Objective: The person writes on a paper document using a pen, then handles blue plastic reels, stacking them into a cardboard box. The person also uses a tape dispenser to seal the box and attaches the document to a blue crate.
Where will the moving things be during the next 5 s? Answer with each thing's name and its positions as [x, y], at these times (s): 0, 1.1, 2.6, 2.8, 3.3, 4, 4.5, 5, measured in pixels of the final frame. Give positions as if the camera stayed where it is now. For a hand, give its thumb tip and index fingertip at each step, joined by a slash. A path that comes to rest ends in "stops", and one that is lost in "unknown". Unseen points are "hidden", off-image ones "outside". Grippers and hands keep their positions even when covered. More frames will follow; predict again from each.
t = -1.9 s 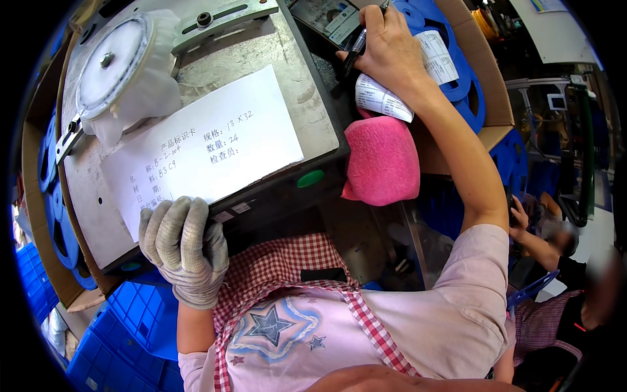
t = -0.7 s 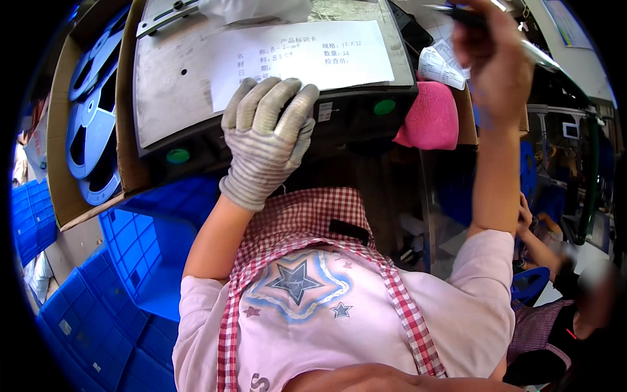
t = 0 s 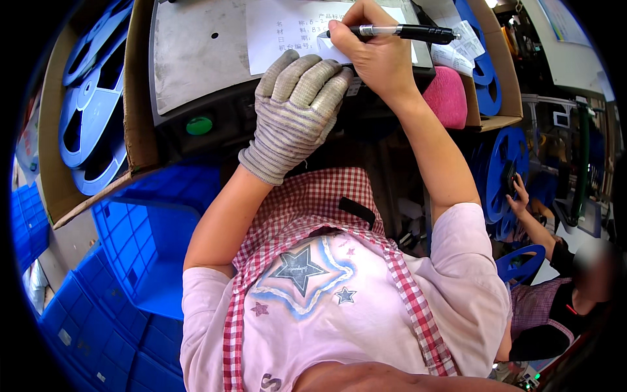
stack of blue plastic reels: hidden hidden [500, 180] [500, 180] [500, 181] [496, 171] [499, 168] [496, 165]
left hand: [329, 98]/[345, 76] [328, 96]/[345, 73] [453, 177]/[454, 152] [465, 148]/[463, 127] [483, 137]/[471, 124] [488, 132]/[475, 118] [484, 132]/[471, 116] [474, 123]/[471, 104]
right hand: [332, 25]/[346, 32] [335, 21]/[349, 25] [440, 212]/[438, 206] [455, 225]/[453, 218] [484, 230]/[479, 218] [492, 215]/[490, 202] [494, 217]/[491, 204] [494, 208]/[493, 199]

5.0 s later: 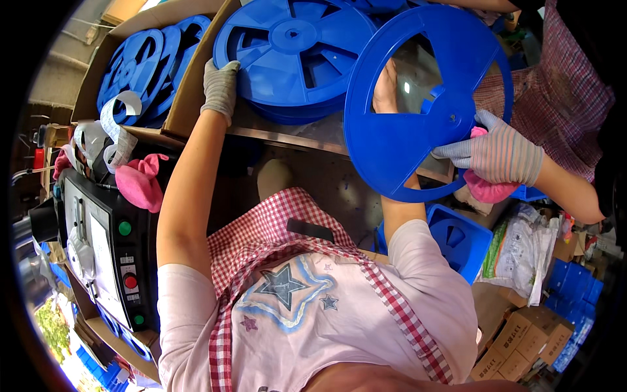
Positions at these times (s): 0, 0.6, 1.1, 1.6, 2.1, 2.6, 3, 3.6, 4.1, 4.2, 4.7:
stack of blue plastic reels: [294, 41] [294, 42] [296, 43] [313, 43] [320, 39] [320, 39] [317, 49] [312, 47] stops
left hand: [236, 61]/[221, 58] [238, 62]/[218, 59] [238, 61]/[215, 56] [242, 53]/[245, 46] [254, 56]/[258, 45] [267, 60]/[266, 44] [267, 64]/[268, 50] [262, 70]/[260, 56] [263, 71]/[260, 57] [263, 71]/[260, 57] [258, 69]/[257, 55]
right hand: [379, 54]/[374, 46] [365, 52]/[372, 43] [369, 55]/[375, 46] [384, 57]/[387, 47] [389, 60]/[390, 50] [397, 58]/[399, 49] [395, 60]/[397, 49] [389, 57]/[388, 45] [390, 56]/[386, 45] [390, 56]/[387, 45] [385, 58]/[386, 46]

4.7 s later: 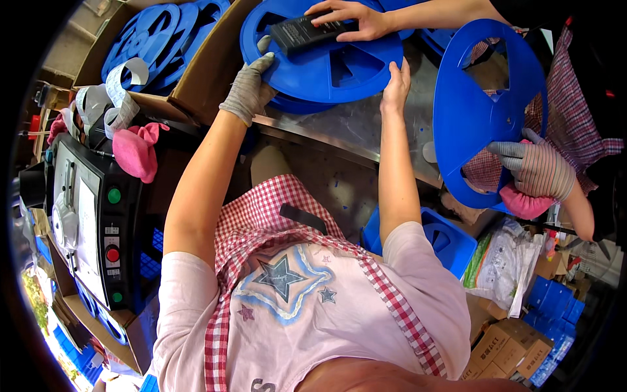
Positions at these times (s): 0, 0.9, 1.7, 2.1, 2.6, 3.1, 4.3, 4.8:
stack of blue plastic reels: [321, 41] [320, 50] [319, 42] [320, 41] [320, 41] [321, 41] [312, 41] [246, 129]
left hand: [271, 54]/[271, 40] [252, 52]/[274, 50] [251, 45]/[272, 40] [252, 46]/[272, 41] [250, 45]/[273, 43] [255, 48]/[264, 52] [252, 52]/[244, 46] [155, 182]/[152, 156]
right hand: [393, 60]/[395, 50] [390, 62]/[391, 51] [388, 64]/[390, 55] [387, 65]/[387, 55] [387, 65]/[387, 56] [389, 61]/[389, 53] [394, 50]/[399, 38] [403, 129]/[399, 91]

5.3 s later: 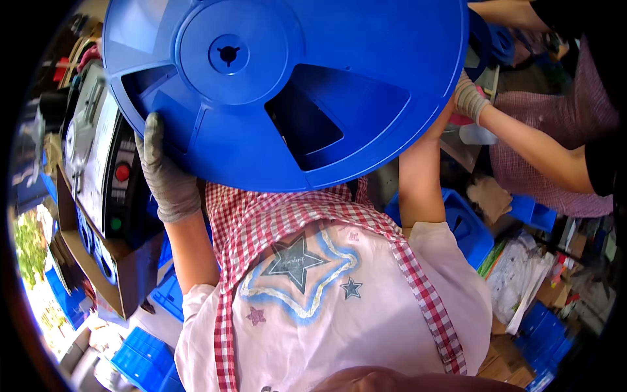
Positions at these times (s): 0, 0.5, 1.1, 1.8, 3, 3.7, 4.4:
strip of white labels: [172, 13] [172, 13] [172, 13] [172, 13] [183, 28] [141, 36] [116, 40]
stack of blue plastic reels: [250, 61] [154, 212] [169, 351] [143, 356] hidden hidden hidden
left hand: [155, 125]/[156, 109] [148, 260]/[150, 241] [150, 288]/[143, 285] [145, 286]/[138, 281] [146, 19]/[143, 12] [166, 142]/[161, 115] [289, 36]/[278, 32]
right hand: [458, 62]/[424, 29] [182, 275]/[110, 185] [217, 370]/[199, 384] [205, 382]/[149, 373] [176, 8]/outside [96, 22]/[100, 6] [302, 149]/[299, 140]

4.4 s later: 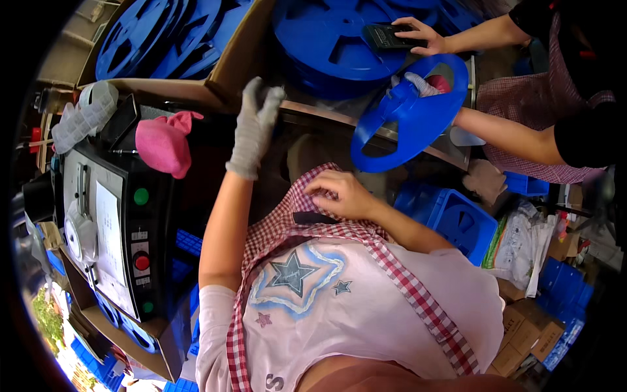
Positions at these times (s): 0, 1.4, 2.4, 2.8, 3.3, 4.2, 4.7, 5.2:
stack of blue plastic reels: [338, 31] [354, 29] [344, 12] [180, 17] [162, 23] [140, 36] stops
stack of blue plastic reels: [335, 86] [335, 86] [335, 86] [335, 86] [335, 86] [334, 81] outside [196, 5]
left hand: [277, 89]/[260, 81] [281, 25]/[279, 38] [229, 14]/[231, 9] [138, 39]/[117, 38] [186, 36]/[171, 21] [293, 90]/[279, 91] [191, 2]/[176, 11] [188, 44]/[169, 22]
right hand: [315, 200]/[309, 192] [404, 34]/[389, 30] [454, 23]/[432, 12] outside [354, 22]/[358, 6] [376, 86]/[380, 81] outside outside

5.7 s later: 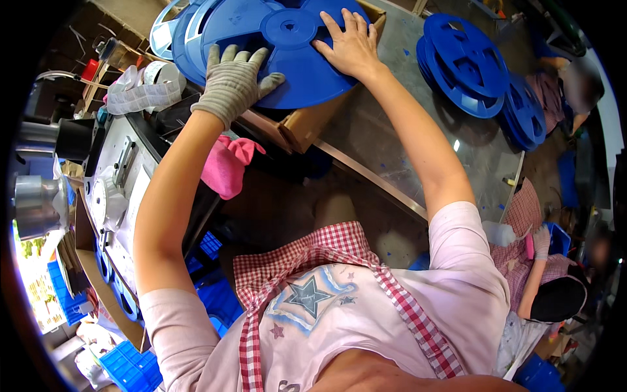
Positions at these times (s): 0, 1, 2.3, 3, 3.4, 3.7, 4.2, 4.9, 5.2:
stack of blue plastic reels: [288, 35] [256, 18] [306, 29] [312, 26] stops
blue plastic reel: [466, 55] [466, 55] [467, 64] [468, 77] [418, 154] [380, 167] stops
blue plastic reel: hidden hidden hidden hidden [462, 65] [462, 65] [462, 65] [461, 68] [467, 77]
left hand: [272, 74]/[256, 46] [246, 56]/[232, 43] [281, 75]/[280, 45] [393, 152]/[400, 125] [392, 181]/[391, 173] [317, 174]/[321, 188] [311, 180]/[314, 195] [318, 180]/[324, 192] [320, 178]/[332, 188]
right hand: [313, 40]/[322, 11] [317, 1]/outside [429, 95]/[444, 57] [444, 94]/[443, 73] [380, 203]/[380, 176] [469, 90]/[480, 79] [461, 102]/[473, 73] [463, 104]/[467, 80] [463, 99]/[461, 85]

